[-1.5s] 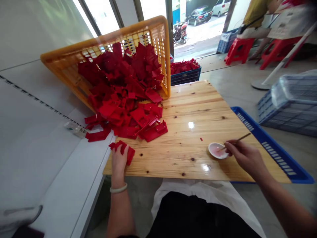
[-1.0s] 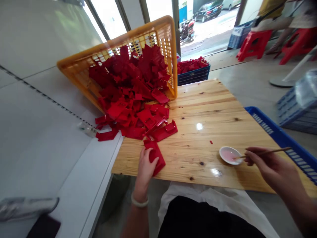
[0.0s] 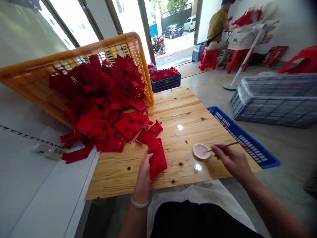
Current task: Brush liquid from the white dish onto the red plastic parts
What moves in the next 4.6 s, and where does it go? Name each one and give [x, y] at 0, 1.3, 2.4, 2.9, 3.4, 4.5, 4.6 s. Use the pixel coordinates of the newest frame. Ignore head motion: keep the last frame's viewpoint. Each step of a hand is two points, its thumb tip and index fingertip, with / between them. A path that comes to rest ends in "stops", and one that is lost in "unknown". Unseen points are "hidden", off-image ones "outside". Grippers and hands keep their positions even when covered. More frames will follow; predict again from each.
thin wooden brush: [222, 147] [212, 149] [212, 160] [231, 146] [241, 155] [234, 146] [229, 147]
red plastic part: [157, 159] [174, 154] [175, 155] [186, 131] [193, 116] stops
red plastic part: [150, 133] [150, 133] [150, 133] [150, 133] [154, 130] [168, 150] [169, 153]
left hand: [154, 153]/[153, 149] [164, 146]/[187, 154] [165, 147]/[172, 145] unknown
right hand: [213, 147]/[211, 148] [198, 147]/[195, 146] [194, 158]/[187, 152] [228, 148]/[225, 142] [224, 155]/[222, 152] [218, 145]/[216, 144] [215, 146]/[212, 145]

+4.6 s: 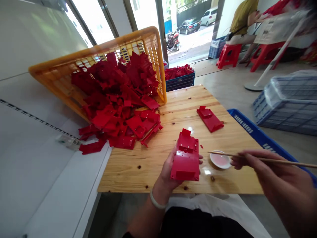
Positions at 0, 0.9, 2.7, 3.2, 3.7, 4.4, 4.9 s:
thin wooden brush: [263, 159] [237, 165] hidden [247, 164] [250, 160] [259, 165] [254, 167]
red plastic part: [186, 157] [190, 160] [196, 116] stops
red plastic part: [152, 134] [152, 134] [162, 141] [162, 145] [175, 156] [175, 155] [182, 159]
left hand: [176, 146]/[196, 152] [177, 146]/[196, 154] [163, 145]/[165, 144] [162, 145]/[161, 136] [172, 147]/[166, 149] [174, 150]/[174, 145] [174, 144]/[184, 145]
right hand: [244, 156]/[238, 154] [220, 161]/[215, 157] unknown

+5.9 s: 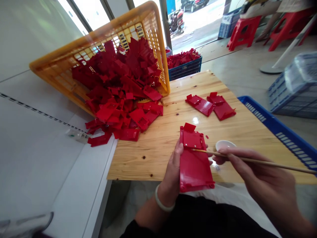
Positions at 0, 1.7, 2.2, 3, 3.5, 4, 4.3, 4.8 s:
thin wooden brush: [254, 161] [275, 172] [261, 161] [249, 152] [261, 156] [272, 154] [266, 156] [261, 156]
red plastic part: [195, 161] [194, 146] [233, 102] stops
red plastic part: [139, 118] [139, 118] [139, 118] [141, 115] [166, 135] [190, 152] [190, 155] [192, 156]
left hand: [181, 143]/[194, 140] [187, 130]/[188, 127] [198, 103]/[199, 98] [146, 118]/[139, 111] [160, 130]/[170, 125] [175, 139]/[202, 147] [175, 142]/[201, 150] [177, 144]/[203, 148]
right hand: [229, 155]/[222, 151] [242, 161]/[233, 152] unknown

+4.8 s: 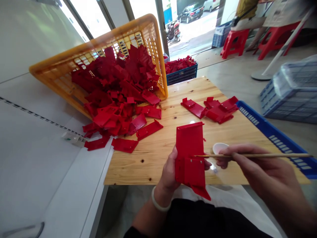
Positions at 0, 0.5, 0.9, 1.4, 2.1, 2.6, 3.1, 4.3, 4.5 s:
thin wooden brush: [254, 156] [255, 158] [251, 160] [253, 155] [275, 152] [269, 152] [265, 152] [257, 150] [255, 149]
red plastic part: [191, 157] [191, 154] [190, 154] [190, 154] [193, 147] [220, 105] stops
red plastic part: [149, 130] [149, 130] [149, 130] [149, 130] [149, 130] [149, 130] [151, 133] [182, 144] [187, 148]
left hand: [176, 146]/[201, 150] [182, 147]/[189, 137] [184, 149]/[188, 136] [183, 147]/[187, 135] [181, 134]/[192, 136] unknown
right hand: [233, 154]/[224, 153] [232, 157]/[225, 154] [222, 161]/[216, 156] [225, 158]/[220, 151] [243, 148]/[237, 147] unknown

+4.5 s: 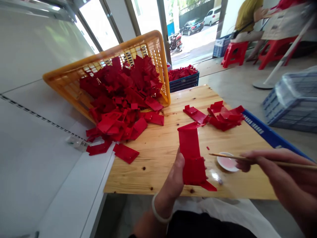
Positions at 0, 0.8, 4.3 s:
thin wooden brush: [263, 161] [259, 173] [262, 164]
red plastic part: [192, 157] [197, 156] [205, 112]
red plastic part: [126, 153] [126, 153] [174, 149]
left hand: [179, 152]/[196, 153] [187, 156]/[191, 142] [167, 145]/[176, 143]
right hand: [250, 164]/[244, 157] [232, 170]/[224, 162] [248, 163]/[244, 163]

